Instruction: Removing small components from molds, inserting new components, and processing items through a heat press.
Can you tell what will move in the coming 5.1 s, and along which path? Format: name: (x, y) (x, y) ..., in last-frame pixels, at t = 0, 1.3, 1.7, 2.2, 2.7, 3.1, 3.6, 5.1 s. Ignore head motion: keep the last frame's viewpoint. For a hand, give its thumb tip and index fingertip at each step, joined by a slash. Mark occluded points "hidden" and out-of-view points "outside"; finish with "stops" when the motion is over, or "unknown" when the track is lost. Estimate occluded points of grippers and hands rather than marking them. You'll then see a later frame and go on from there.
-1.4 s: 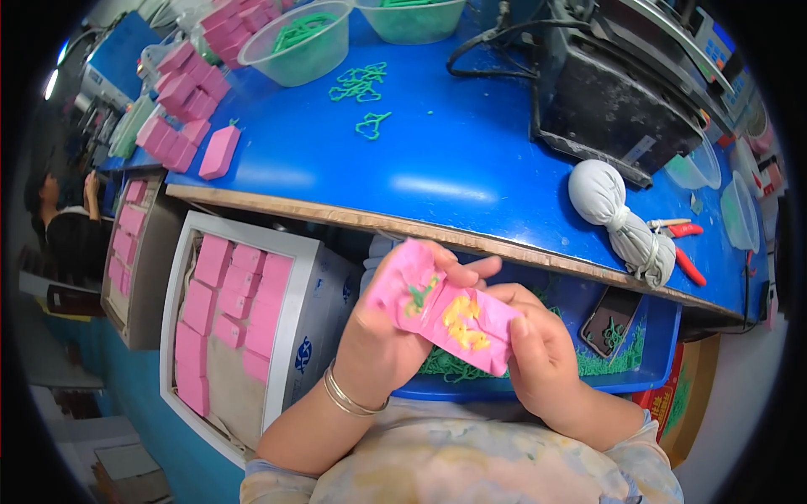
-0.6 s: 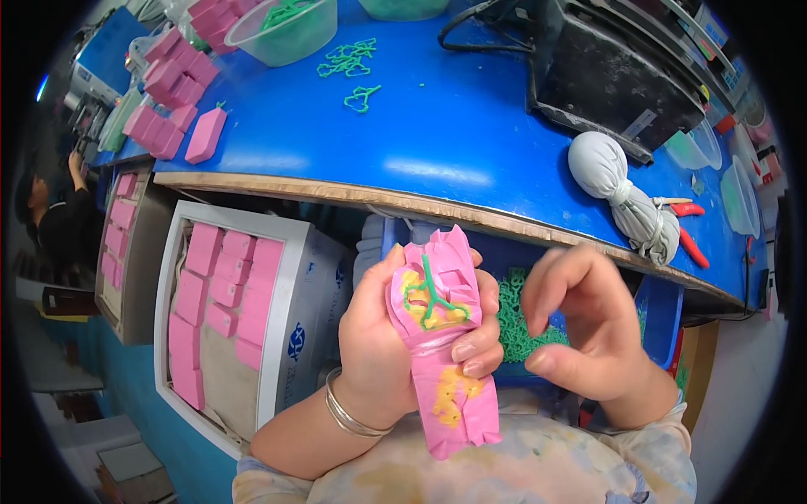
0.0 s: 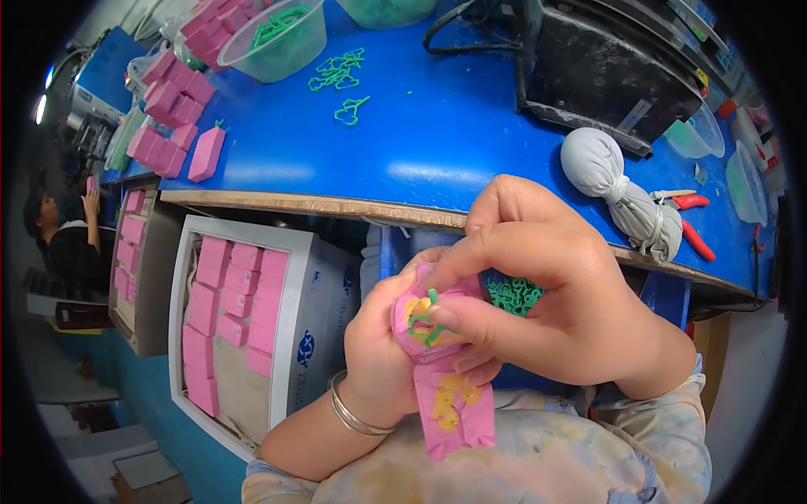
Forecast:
pink silicone mold: (444, 359) hidden (440, 323) (410, 315) (418, 313) (404, 323) (419, 332) (413, 337)
green wax component: (431, 319) hidden (444, 295) (437, 298) (436, 288) (403, 281) (418, 294) (426, 316)
left hand: (410, 264)/(469, 270) (496, 316)/(495, 272) (387, 263)/(465, 287) (347, 304)/(426, 257) (357, 281)/(434, 255) (316, 242)/(434, 257) (339, 241)/(449, 263) (318, 242)/(443, 268)
right hand: (455, 321)/(448, 287) (447, 330)/(461, 323) (485, 285)/(474, 255) (475, 294)/(483, 277) (473, 273)/(474, 260) (459, 296)/(424, 258) (437, 303)/(441, 290) (446, 320)/(427, 307)

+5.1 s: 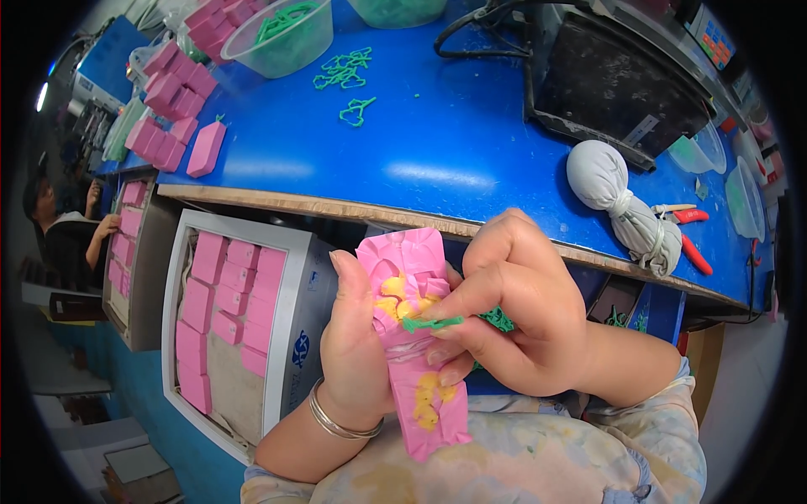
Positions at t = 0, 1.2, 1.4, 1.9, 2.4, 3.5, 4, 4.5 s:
pink silicone mold: (415, 344) (434, 338) (429, 338) (430, 340) (429, 333) (411, 336) (408, 338) (417, 334)
green wax component: (430, 324) (431, 263) (426, 268) (428, 289) (435, 296) (421, 300) (413, 297) (420, 299)
left hand: (321, 246)/(447, 276) (429, 305)/(413, 251) (424, 307)/(412, 264) (425, 310)/(422, 268) (432, 313)/(434, 272) (401, 317)/(396, 284) (398, 318)/(393, 287) (420, 321)/(414, 281)
right hand: (449, 328)/(431, 315) (470, 269)/(451, 262) (460, 275)/(448, 264) (442, 300)/(437, 276) (440, 306)/(423, 286) (455, 307)/(445, 276) (459, 292)/(448, 265) (452, 307)/(452, 280)

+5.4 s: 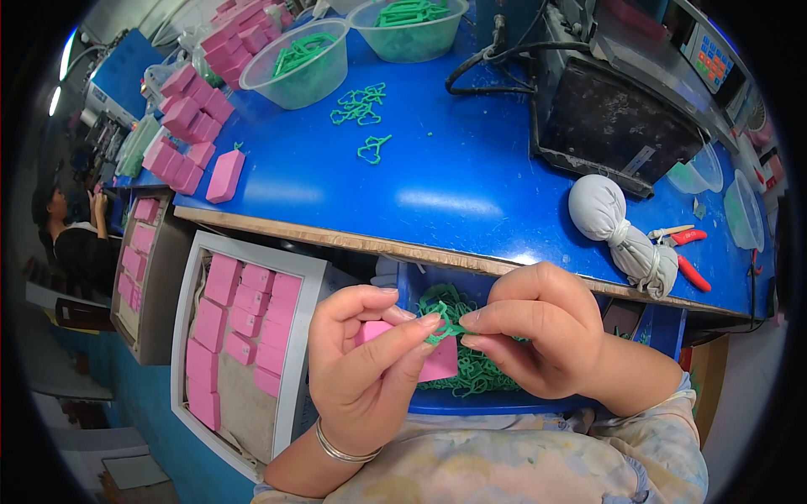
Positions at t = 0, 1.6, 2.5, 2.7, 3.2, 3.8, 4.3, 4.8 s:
pink silicone mold: (431, 357) (434, 353) (399, 316) (445, 349) (438, 362) (453, 338) (448, 376) (362, 330)
green wax component: (444, 328) (450, 318) (318, 156) stops
white cloth powder pouch: (619, 233) (619, 233) (619, 233) (619, 233) (619, 233) (619, 233) (619, 233) (601, 214)
left hand: (425, 340)/(430, 316) (432, 340)/(432, 310) (325, 206)/(359, 197) (377, 261)/(444, 249) (398, 299)/(472, 309) (442, 322)/(422, 295) (461, 338)/(471, 290) (293, 253)/(359, 295)
right hand: (467, 345)/(476, 317) (478, 315)/(496, 306) (463, 329)/(464, 273) (474, 319)/(471, 295) (454, 333)/(458, 307) (459, 325)/(450, 321) (458, 359)/(466, 323) (562, 282)/(587, 239)

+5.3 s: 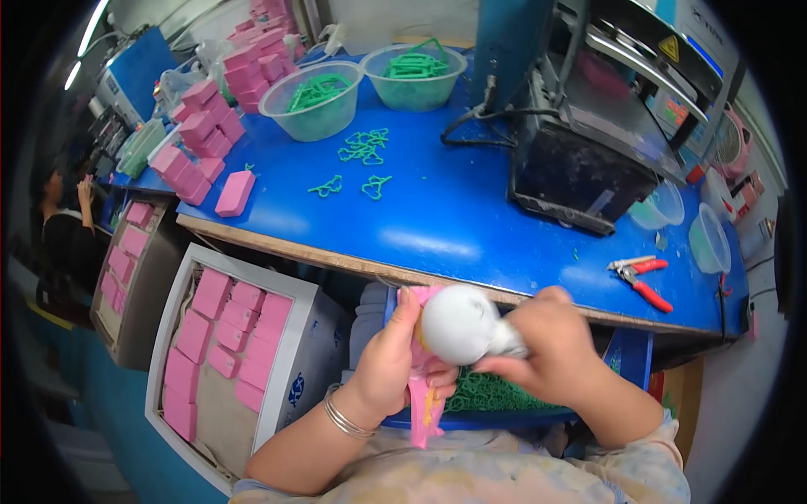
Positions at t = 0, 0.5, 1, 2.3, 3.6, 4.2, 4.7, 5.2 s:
pink silicone mold: (424, 368) (385, 338) (406, 359) (470, 360) (478, 355) (469, 353) stops
white cloth powder pouch: (489, 334) (476, 399) (518, 298) (568, 254) stops
left hand: (395, 281)/(470, 307) (347, 258)/(429, 269) (370, 279)/(452, 289) (450, 325)/(456, 314) (471, 350)/(468, 317) (465, 343)/(457, 313) stops
right hand: (484, 379)/(507, 339) (482, 395)/(510, 368) (497, 336)/(523, 309) (470, 350)/(466, 333) (490, 321)/(484, 310) (485, 334)/(476, 293) stops

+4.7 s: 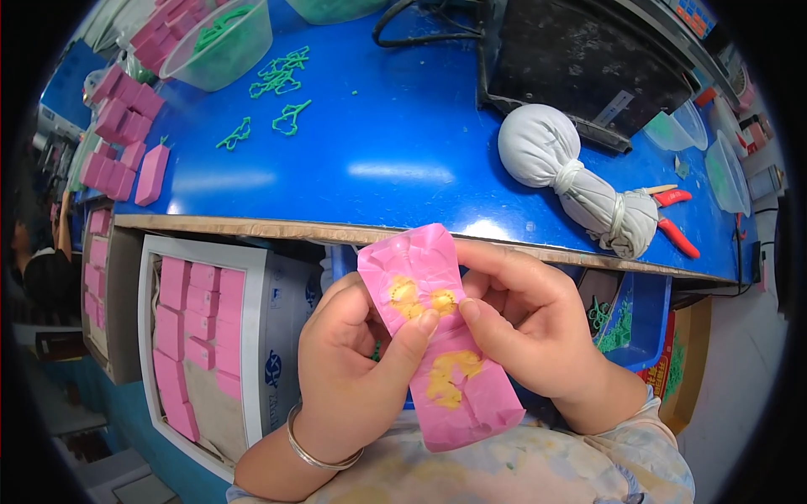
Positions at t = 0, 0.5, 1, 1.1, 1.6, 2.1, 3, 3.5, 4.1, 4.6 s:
left hand: (430, 319)/(420, 278) (431, 323)/(421, 279) (432, 325)/(421, 287) (432, 325)/(420, 287) (424, 329)/(413, 284) (422, 329)/(410, 283) (420, 334)/(411, 277) (429, 336)/(410, 277) stops
right hand: (463, 316)/(437, 245) (464, 317)/(438, 247) (463, 318)/(442, 248) (463, 317)/(443, 246) (454, 328)/(442, 252) (453, 329)/(442, 248) (461, 309)/(448, 244) (462, 320)/(445, 243) stops

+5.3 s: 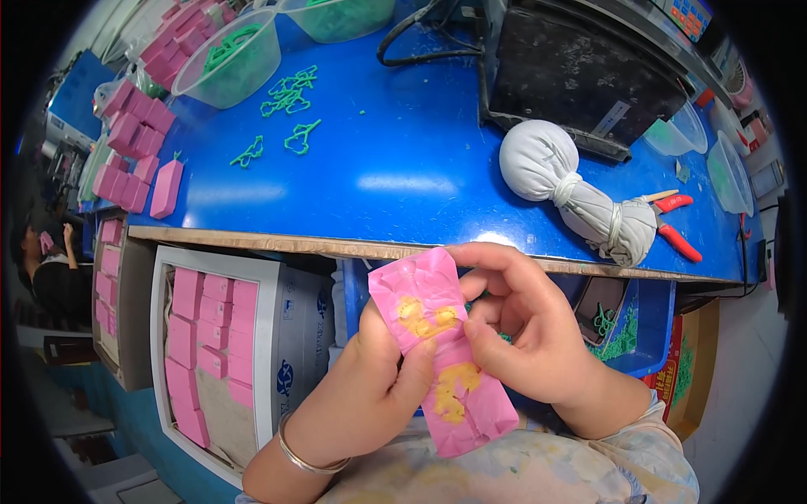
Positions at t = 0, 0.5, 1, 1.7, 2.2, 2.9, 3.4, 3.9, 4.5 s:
right hand: (465, 331)/(447, 255) (458, 337)/(437, 266) (463, 339)/(436, 270) (462, 334)/(450, 274) (461, 335)/(449, 270) stops

